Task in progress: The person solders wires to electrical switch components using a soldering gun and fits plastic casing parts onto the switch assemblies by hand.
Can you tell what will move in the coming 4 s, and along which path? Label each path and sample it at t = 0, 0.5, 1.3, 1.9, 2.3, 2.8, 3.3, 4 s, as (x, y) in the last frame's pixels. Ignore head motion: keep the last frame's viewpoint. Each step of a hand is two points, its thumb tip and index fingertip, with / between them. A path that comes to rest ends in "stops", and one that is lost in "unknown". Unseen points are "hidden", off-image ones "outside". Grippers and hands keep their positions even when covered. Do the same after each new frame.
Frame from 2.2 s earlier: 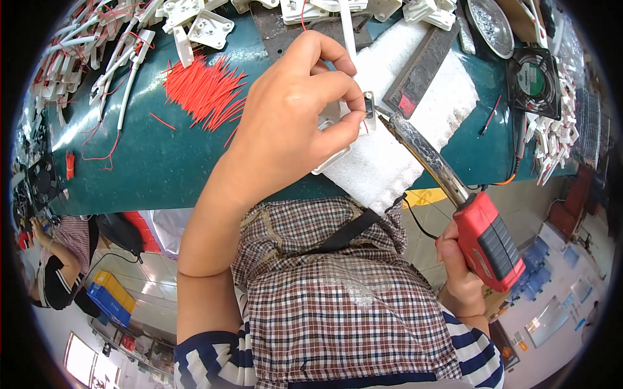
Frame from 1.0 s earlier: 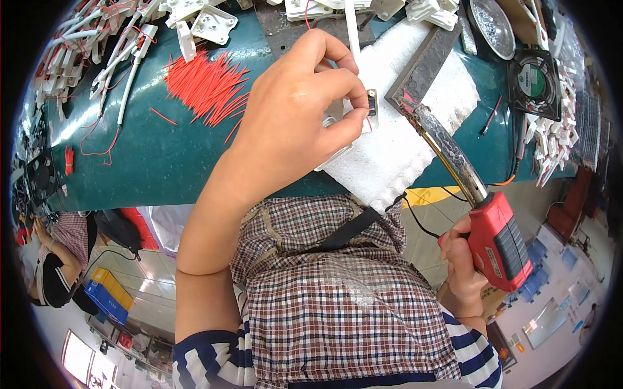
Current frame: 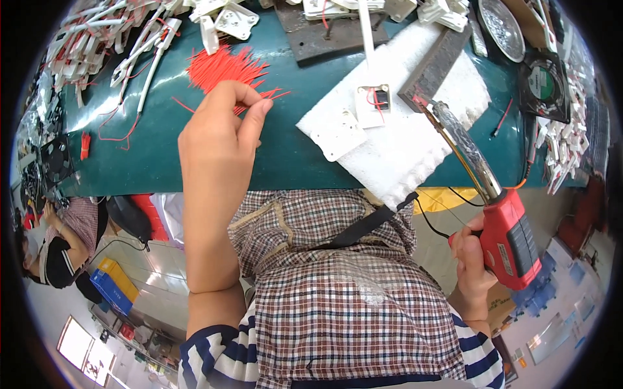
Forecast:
red soldering gun: (504, 228) (489, 223) (489, 222) (491, 225) (489, 223) (498, 231) (510, 225) (541, 234)
white switch assembly with tube: (373, 103) (373, 103) (378, 102) (378, 102) (379, 102) (379, 102) (377, 102) (454, 76)
short red wire: (267, 98) (378, 105) (379, 105) (380, 111) (381, 111) (381, 111) (379, 111) (452, 88)
left hand: (271, 111)/(256, 111) (367, 112)/(366, 106) (364, 117)/(363, 107) (362, 114)/(364, 103) (367, 117)/(365, 107) (367, 116)/(365, 108) (360, 115)/(364, 102) (415, 55)/(446, 46)
right hand: (463, 236)/(472, 220) (449, 240)/(459, 218) (446, 239)/(461, 209) (449, 240)/(461, 219) (450, 238)/(458, 223) (453, 241)/(462, 235) (468, 233)/(471, 228) (503, 233)/(501, 230)

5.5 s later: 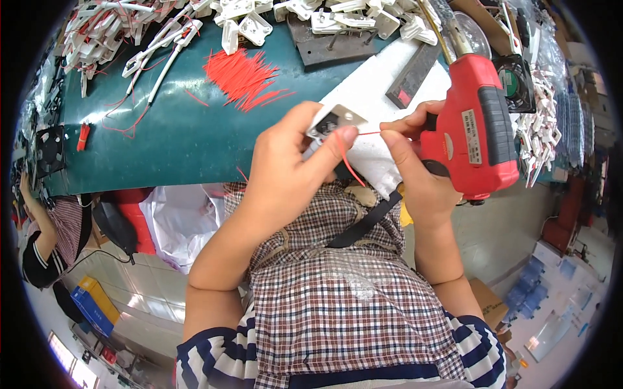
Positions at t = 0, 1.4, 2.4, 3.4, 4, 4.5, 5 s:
red soldering gun: (475, 117) (448, 221) (446, 220) (449, 223) (492, 218) (431, 154) (444, 122)
white switch assembly with tube: (334, 123) (322, 118) (334, 112) (333, 111) (331, 111) (328, 115) (309, 120)
short red wire: (369, 133) (338, 146) (346, 143) (346, 142) (344, 143) (340, 142) (359, 135)
left hand: (355, 138)/(341, 123) (334, 118)/(321, 108) (338, 118)/(325, 108) (339, 119)/(325, 107) (337, 119)/(324, 108) (332, 123)/(321, 107) (338, 137)/(338, 129)
right hand: (385, 136)/(405, 110) (405, 242)/(411, 225) (405, 240)/(411, 225) (405, 243)/(412, 229) (422, 228)/(435, 214) (347, 170)/(383, 136) (368, 146)/(408, 106)

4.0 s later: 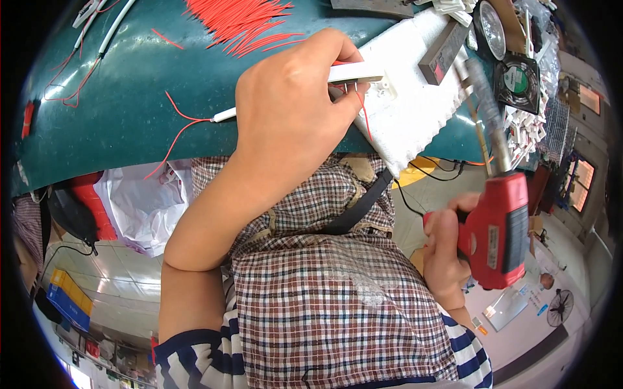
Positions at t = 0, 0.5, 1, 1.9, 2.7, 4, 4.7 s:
red soldering gun: (501, 216) (466, 148) (478, 114) (485, 203) (487, 192) (535, 47) (480, 5)
white switch assembly with tube: (352, 73) (346, 76) (328, 80) (343, 81) (356, 82) (338, 81) (322, 98)
short red wire: (365, 115) (360, 113) (385, 109) hidden hidden (370, 100) (363, 96)
left hand: (357, 83)/(345, 67) (349, 87)/(341, 65) (362, 107)/(369, 99) (362, 102)/(360, 103) (367, 107)/(365, 104) (360, 114)/(357, 108) (362, 109)/(350, 92)
right hand: (430, 215)/(445, 202) (364, 148)/(416, 115) (388, 120)/(442, 86) (450, 219)/(456, 205) (464, 205)/(473, 189) (484, 41)/(516, 40) (450, 3)/(487, 1)

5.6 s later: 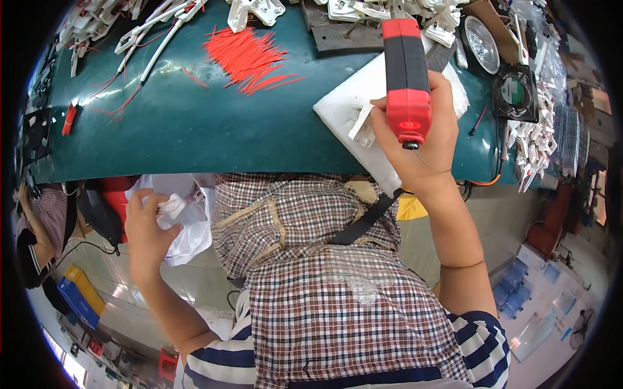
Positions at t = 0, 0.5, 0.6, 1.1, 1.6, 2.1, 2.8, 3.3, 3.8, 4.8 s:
red soldering gun: (407, 78) (402, 67) (442, 80) (481, 127) (420, 175) (401, 163) (396, 153) (460, 164) (482, 173) (487, 146)
white plastic casing cover: (362, 124) (356, 126) (357, 120) (360, 129) (349, 118) (345, 114) (349, 119) (365, 119) stops
white switch assembly with tube: (128, 42) (128, 42) (128, 42) (128, 42) (128, 42) (128, 42) (128, 42) (128, 42) (181, 34) (389, 75)
left hand: (166, 218)/(158, 198) (359, 142)/(357, 103) (355, 141)/(355, 102) (356, 149)/(358, 115) (347, 137)/(341, 104) (342, 135)/(332, 100) (347, 133)/(342, 100) (260, 49)/(261, 32) (140, 17)/(136, 18) (386, 26)/(367, 9)
right hand: (381, 108)/(407, 74) (375, 101)/(405, 70) (378, 115)/(423, 82) (417, 139)/(442, 121) (372, 182)/(416, 151) (364, 170)/(411, 147) (360, 166)/(402, 142) (396, 174)/(438, 152) (423, 178)/(444, 157) (420, 154)/(449, 132)

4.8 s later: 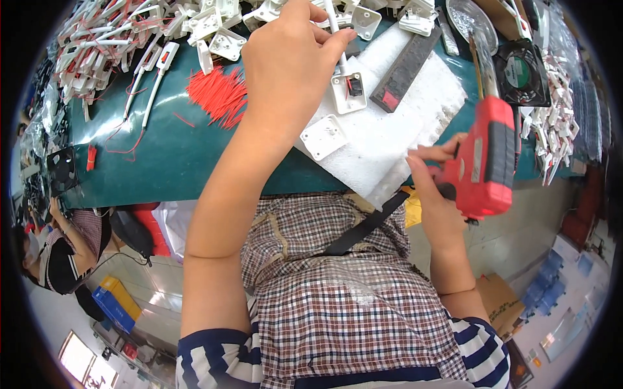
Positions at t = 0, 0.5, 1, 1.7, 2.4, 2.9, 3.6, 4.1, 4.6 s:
red soldering gun: (487, 146) (379, 70) (387, 77) (439, 80) (498, 189) (480, 195) (487, 199) (480, 197) (492, 199)
white switch assembly with tube: (349, 89) (342, 74) (348, 88) (356, 84) (355, 90) stops
left hand: (345, 33)/(320, 20) (342, 77)/(331, 75) (354, 77)/(342, 69) (356, 99)/(349, 90) (348, 100)/(344, 96) (347, 99)/(347, 91) (348, 99)/(348, 91) (351, 99)/(347, 95) (351, 100)/(348, 96)
right hand: (412, 162)/(440, 135) (350, 95)/(396, 58) (358, 108)/(395, 68) (383, 103)/(403, 81) (450, 213)/(466, 186) (442, 216)/(453, 187) (438, 219)/(448, 196) (434, 218)/(443, 195) (448, 214)/(463, 187)

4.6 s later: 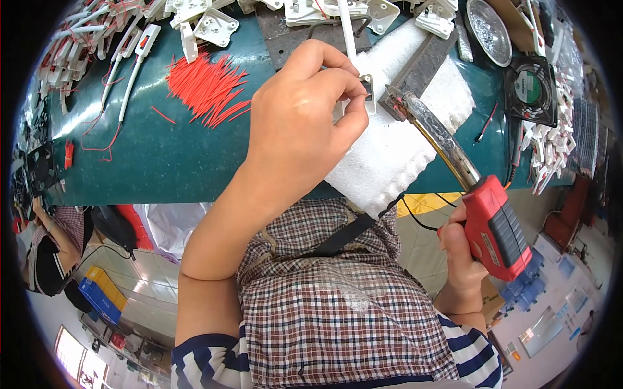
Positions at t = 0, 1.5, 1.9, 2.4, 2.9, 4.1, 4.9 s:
red soldering gun: (491, 216) (492, 215) (483, 214) (478, 210) (478, 209) (495, 213) (503, 211)
short red wire: hidden (329, 103) (366, 97) (366, 96) (366, 96) (366, 96) (357, 102)
left hand: (355, 101)/(352, 97) (314, 107)/(306, 104) (349, 104)/(348, 104) (352, 104)/(350, 105) (355, 107)/(352, 104) (353, 107)/(350, 103) (337, 95)/(348, 77)
right hand: (445, 226)/(462, 200) (445, 228)/(458, 208) (438, 229)/(449, 209) (437, 226)/(446, 211) (433, 228)/(444, 206) (451, 223)/(465, 202) (459, 221)/(467, 211)

